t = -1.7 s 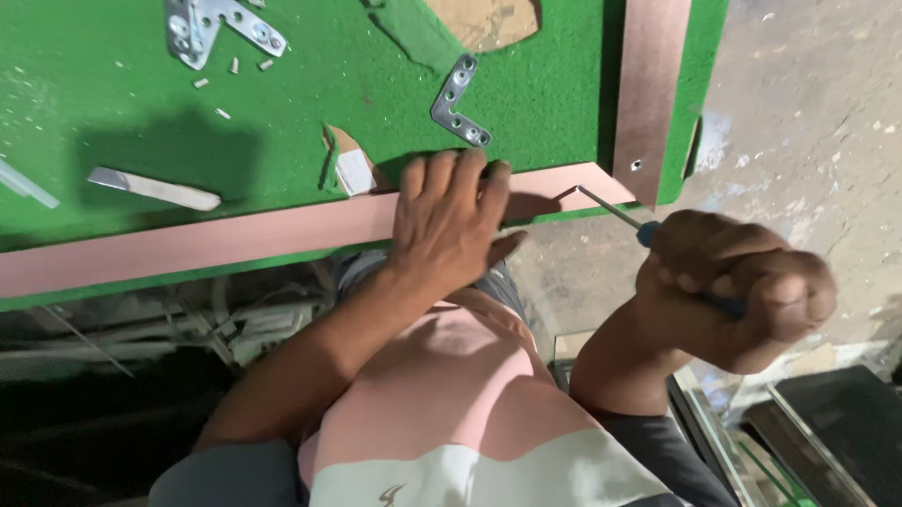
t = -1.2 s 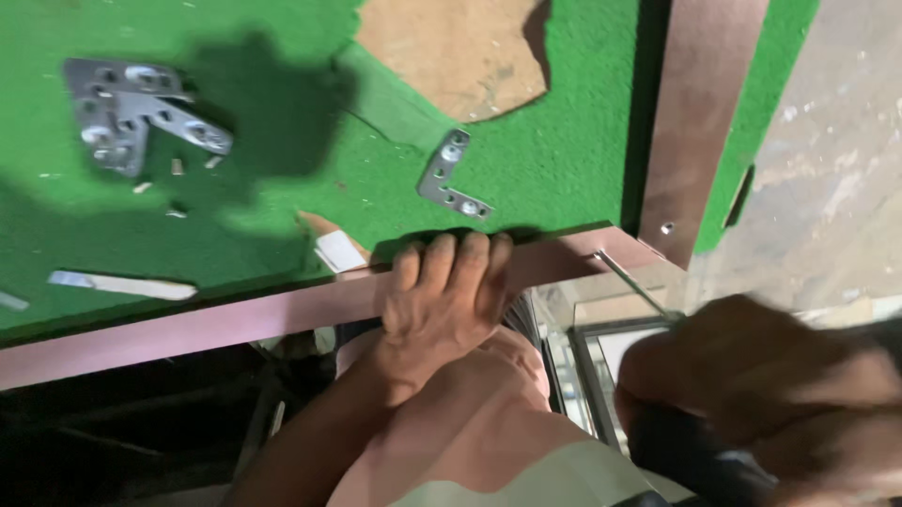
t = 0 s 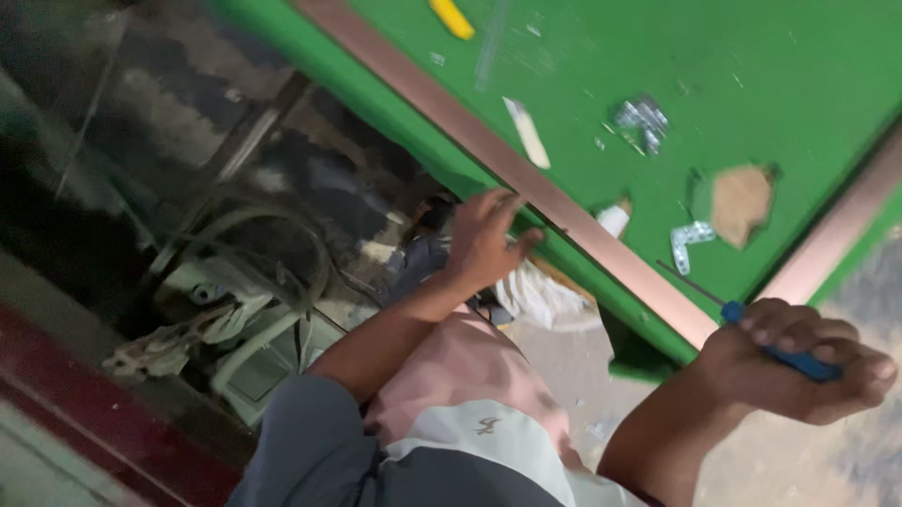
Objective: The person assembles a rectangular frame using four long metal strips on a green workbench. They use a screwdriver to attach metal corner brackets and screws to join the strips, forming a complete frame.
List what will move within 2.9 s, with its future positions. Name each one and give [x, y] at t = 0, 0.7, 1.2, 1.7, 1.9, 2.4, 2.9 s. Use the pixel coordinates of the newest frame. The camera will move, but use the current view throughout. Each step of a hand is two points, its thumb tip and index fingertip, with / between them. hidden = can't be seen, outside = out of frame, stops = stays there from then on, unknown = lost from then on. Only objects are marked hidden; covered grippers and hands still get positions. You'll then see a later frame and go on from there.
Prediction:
blue-handled screwdriver: [747, 321] outside outside outside outside outside outside
long copper-colored metal strip: [472, 135] [444, 117] [482, 136] [505, 145] [519, 169] [492, 137] [412, 69]
left hand: [537, 230]/[521, 190] [434, 130]/[438, 89] [454, 114]/[459, 92] [446, 140]/[464, 101] [451, 118]/[458, 65] [436, 104]/[424, 46] outside
right hand: [887, 380]/[811, 357] outside outside outside outside outside outside

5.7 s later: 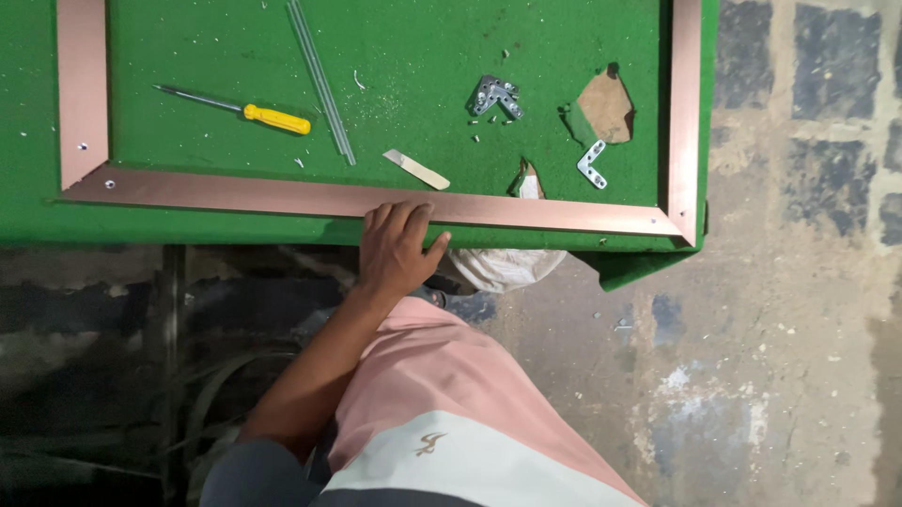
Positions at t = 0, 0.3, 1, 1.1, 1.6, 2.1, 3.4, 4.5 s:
long copper-colored metal strip: [378, 201] [382, 211] [419, 222] [417, 224] [425, 215] [435, 215] [440, 230] [446, 233]
L-shaped metal corner bracket: [585, 165] [585, 165] [585, 165] [585, 165] [585, 165] [581, 165] [695, 273] [690, 239]
left hand: [445, 237]/[429, 204] [462, 215]/[453, 184] [464, 217]/[455, 192] [463, 218]/[455, 194] [457, 197]/[447, 180] [515, 243]/[509, 205] [502, 257]/[488, 221] [507, 247]/[500, 218]

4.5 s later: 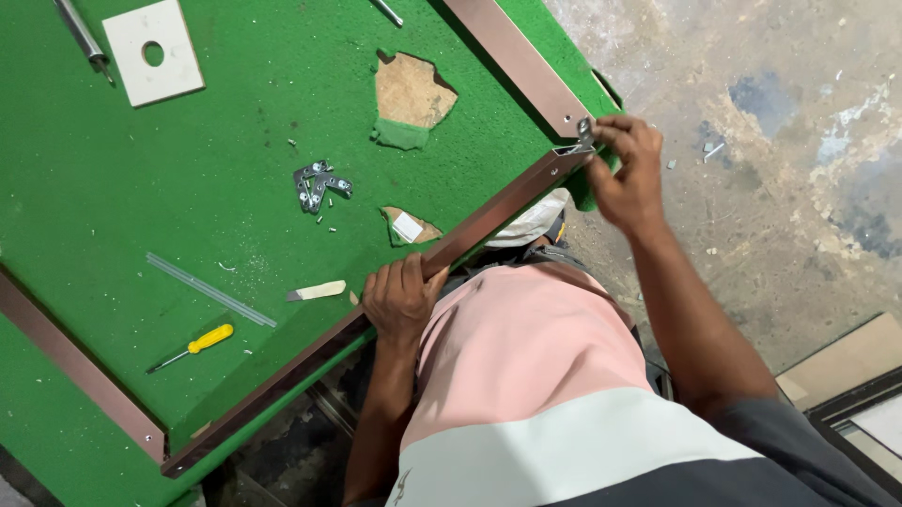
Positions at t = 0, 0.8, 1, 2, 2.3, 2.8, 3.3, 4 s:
long copper-colored metal strip: [381, 307] [389, 294] [395, 295] [400, 298] [398, 290] [371, 295] [361, 295] [402, 266]
L-shaped metal corner bracket: [585, 142] [569, 134] [577, 136] [579, 122] [580, 120] [583, 148] [482, 291] hidden
L-shaped metal corner bracket: [306, 177] [306, 177] [306, 177] [316, 150] [284, 241] [333, 285] [271, 301] [202, 434]
left hand: [448, 264]/[415, 255] [466, 254]/[437, 241] [468, 256]/[441, 240] [332, 145]/[324, 140] [305, 235]/[299, 234] [352, 272]/[348, 271] [289, 282]/[278, 272] [216, 420]/[215, 414]
right hand: [591, 164]/[586, 139] [551, 178]/[582, 124] [553, 178]/[572, 136] [571, 174]/[585, 126] [570, 171]/[586, 117] [555, 164]/[592, 114] [379, 289]/[363, 268] [413, 270]/[423, 252]

